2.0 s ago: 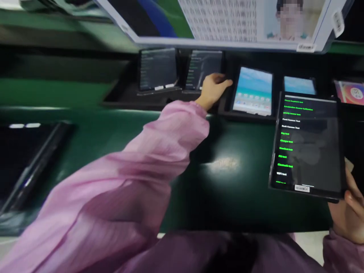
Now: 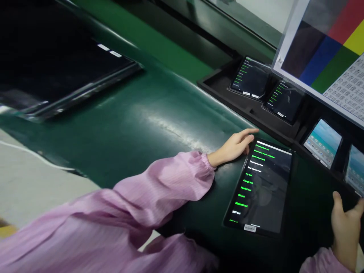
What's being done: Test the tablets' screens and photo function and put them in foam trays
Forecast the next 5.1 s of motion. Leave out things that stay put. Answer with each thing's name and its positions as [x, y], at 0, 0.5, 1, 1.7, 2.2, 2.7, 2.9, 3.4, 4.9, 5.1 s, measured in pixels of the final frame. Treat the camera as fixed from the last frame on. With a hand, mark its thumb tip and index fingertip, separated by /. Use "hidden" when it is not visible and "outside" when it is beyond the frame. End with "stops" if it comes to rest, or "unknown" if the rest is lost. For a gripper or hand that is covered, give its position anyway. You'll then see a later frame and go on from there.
black tablet with one label: [260, 186] [261, 187] [264, 185] [271, 180] [272, 180] [273, 181] [290, 177] [336, 136] [293, 176] [272, 170]
left hand: [254, 136]/[259, 131] [253, 136]/[259, 131] [255, 137]/[260, 132] [260, 150]/[263, 120] [261, 151]/[267, 121] [266, 149]/[266, 119] [257, 193]/[259, 141] [280, 231]/[251, 139] [237, 173]/[255, 165] [237, 173]/[250, 167]
right hand: [330, 187]/[353, 192] [342, 175]/[362, 192] [295, 188]/[298, 174] [300, 185]/[298, 168] [278, 190]/[297, 168] [299, 182]/[294, 173] [322, 186]/[316, 175] outside unknown

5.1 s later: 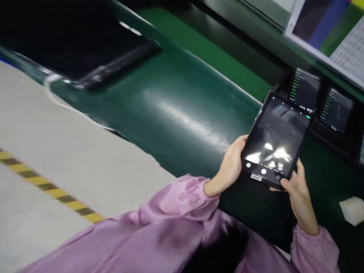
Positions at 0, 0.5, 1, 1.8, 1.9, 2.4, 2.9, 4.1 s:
white sponge block: [353, 210] [357, 203] [346, 207] [293, 175] [293, 175] [359, 213] [352, 205] [352, 205]
black tablet with one label: [277, 140] [264, 154] [263, 157] [264, 156] [264, 156] [262, 158] [255, 147] [269, 84]
left hand: [246, 138]/[258, 138] [239, 145]/[247, 148] [245, 163]/[242, 148] [250, 184]/[240, 143] [248, 189]/[239, 142] [252, 159]/[250, 126] [260, 188]/[269, 198] [314, 135]/[311, 120]
right hand: [285, 172]/[298, 152] [337, 185]/[352, 187] [336, 197]/[349, 199] [284, 186]/[301, 192] [283, 186]/[300, 192] [357, 195]/outside [328, 159]/[341, 160] [323, 157]/[330, 156]

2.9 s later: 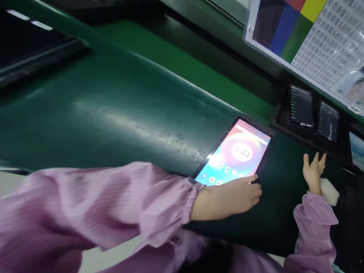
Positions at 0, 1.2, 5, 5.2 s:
black tablet with one label: [234, 155] [292, 116] stops
black foam tray: [310, 127] [310, 127] [238, 192] [239, 190]
black tablet in clear film: [301, 107] [301, 107] [217, 151] [219, 153]
black tablet in clear film: [328, 121] [328, 121] [270, 168] [271, 165]
left hand: [245, 198]/[256, 206] [291, 133]/[287, 119] [247, 114]/[245, 98] [248, 116]/[248, 99]
right hand: [306, 153]/[316, 152] [302, 152]/[307, 150] unknown

